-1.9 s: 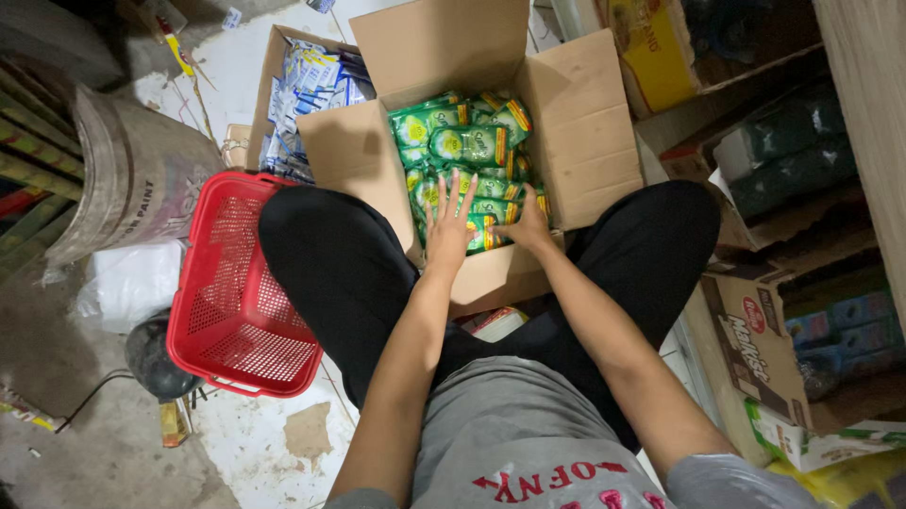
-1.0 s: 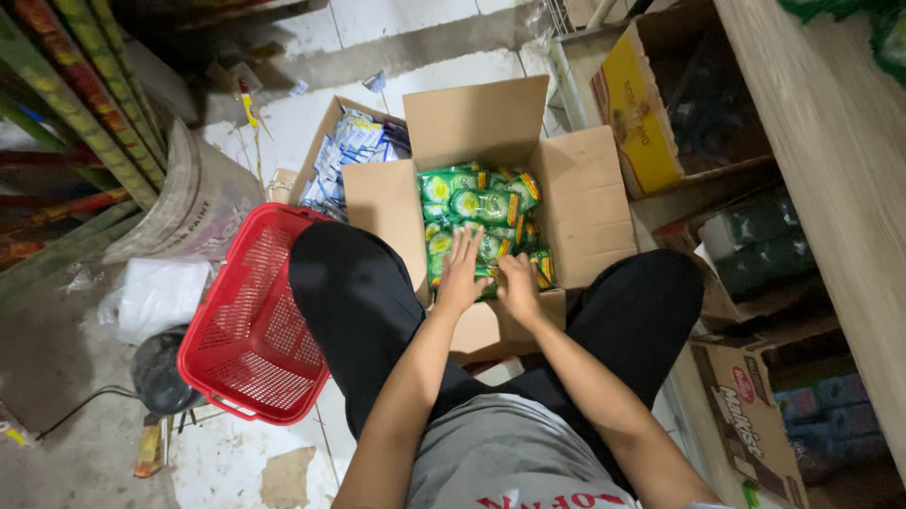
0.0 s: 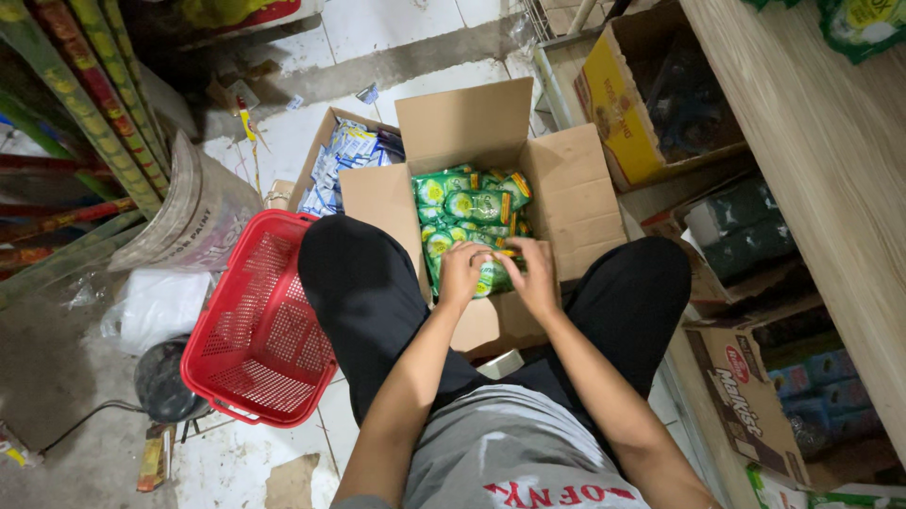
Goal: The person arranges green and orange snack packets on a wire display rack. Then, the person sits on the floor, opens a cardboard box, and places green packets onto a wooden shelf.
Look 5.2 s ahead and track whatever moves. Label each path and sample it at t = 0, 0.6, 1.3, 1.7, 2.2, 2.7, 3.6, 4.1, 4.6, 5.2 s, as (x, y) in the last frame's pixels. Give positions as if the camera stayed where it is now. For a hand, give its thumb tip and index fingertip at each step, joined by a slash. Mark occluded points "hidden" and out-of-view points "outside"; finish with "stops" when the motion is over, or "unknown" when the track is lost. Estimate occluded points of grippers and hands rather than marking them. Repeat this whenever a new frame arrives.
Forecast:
green Sunlight pouch: hidden (518, 243) (770, 144) outside outside outside hidden hidden hidden hidden
green Sunlight pouch: hidden hidden (556, 207) (557, 214) (577, 224) (595, 226) outside outside outside outside
green Sunlight pouch: hidden hidden hidden hidden hidden hidden (675, 224) (694, 226) (767, 201) hidden
left hand: (489, 256)/(488, 250) (498, 219)/(497, 215) (538, 162)/(534, 153) (544, 168)/(539, 157) (566, 181)/(561, 174) (590, 187)/(587, 176) (576, 189)/(576, 181) (587, 197)/(590, 188) (620, 170)/(620, 159) (686, 178)/(686, 162)
right hand: (503, 256)/(512, 242) (542, 245)/(543, 221) (805, 129)/(795, 148) outside (825, 51)/(843, 62) (662, 199)/(658, 169) outside (846, 39)/(852, 42) (829, 53)/(882, 41) outside

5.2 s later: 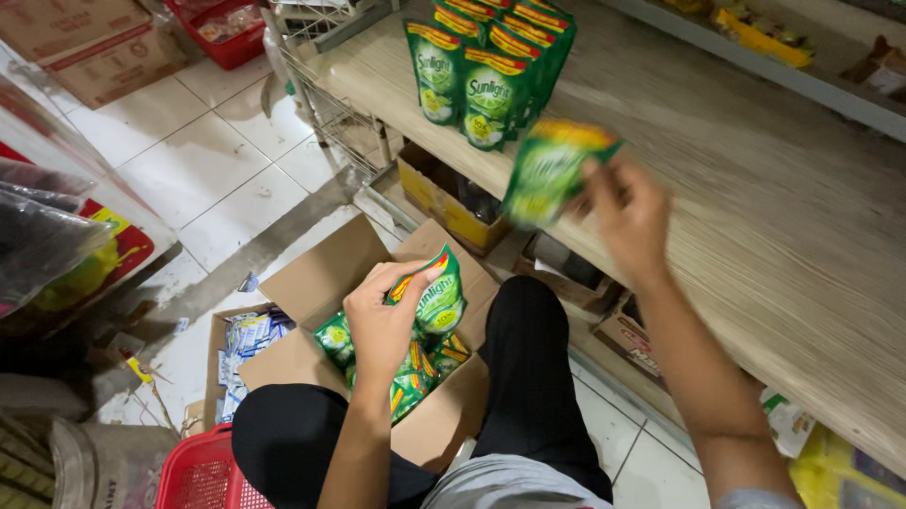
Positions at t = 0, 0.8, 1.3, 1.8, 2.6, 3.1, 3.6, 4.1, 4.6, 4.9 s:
green Sunlight pouch: (552, 173) (600, 82) (641, 52) stops
green Sunlight pouch: (437, 293) (457, 292) (448, 290) (503, 226) (594, 76) (594, 87) stops
left hand: (431, 271)/(427, 260) (453, 280)/(453, 267) (445, 277)/(440, 268) (470, 257)/(453, 214) (470, 258)/(465, 227) (438, 274)/(432, 249) (353, 358)/(338, 339) (371, 370)/(362, 340) (351, 361)/(349, 360) (335, 362)/(334, 358)
right hand: (586, 170)/(580, 174) (574, 121)/(604, 103) (574, 116)/(627, 80) (531, 223)/(522, 224) (572, 119)/(603, 105) (566, 131)/(607, 112) (409, 336)/(409, 315) (391, 368)/(386, 360) (407, 361)/(418, 339) (392, 369)/(398, 362)

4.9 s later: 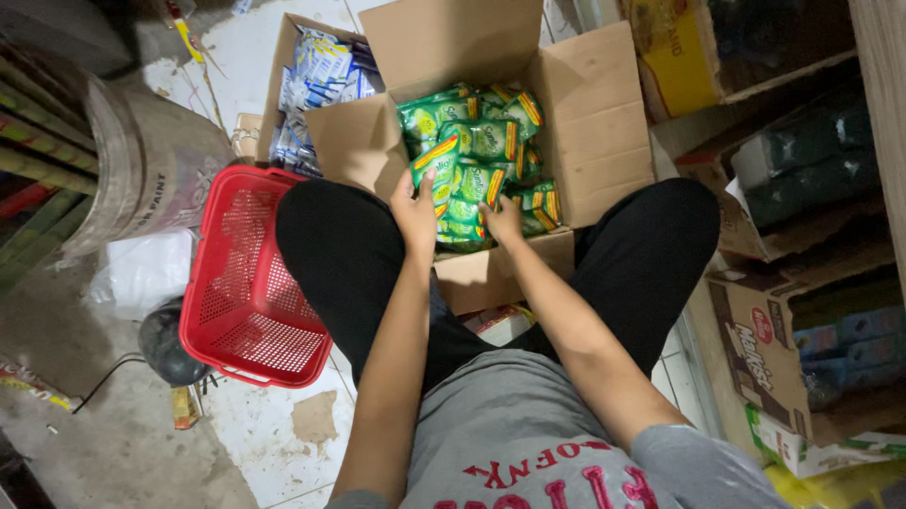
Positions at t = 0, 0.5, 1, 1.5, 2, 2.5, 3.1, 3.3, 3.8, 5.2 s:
green Sunlight pouch: (478, 187) (492, 196) (539, 228) (578, 248) outside outside outside outside outside outside
green Sunlight pouch: hidden hidden hidden hidden (610, 273) (676, 308) (701, 330) (695, 330) (701, 334) outside
bunch of green Sunlight pouches: (437, 170) (459, 163) (515, 225) (515, 259) (619, 253) (691, 286) (717, 304) (710, 304) (716, 308) (668, 302)
left hand: (432, 171)/(431, 165) (451, 167)/(447, 160) (523, 221)/(505, 193) (522, 219)/(512, 201) (608, 227)/(612, 214) (680, 255)/(698, 245) (707, 277)/(736, 266) (698, 280)/(729, 267) (700, 281)/(735, 269) (671, 278)/(682, 252)
right hand: (475, 201)/(483, 196) (518, 209)/(523, 204) (554, 217)/(563, 198) (586, 231)/(584, 211) outside unknown

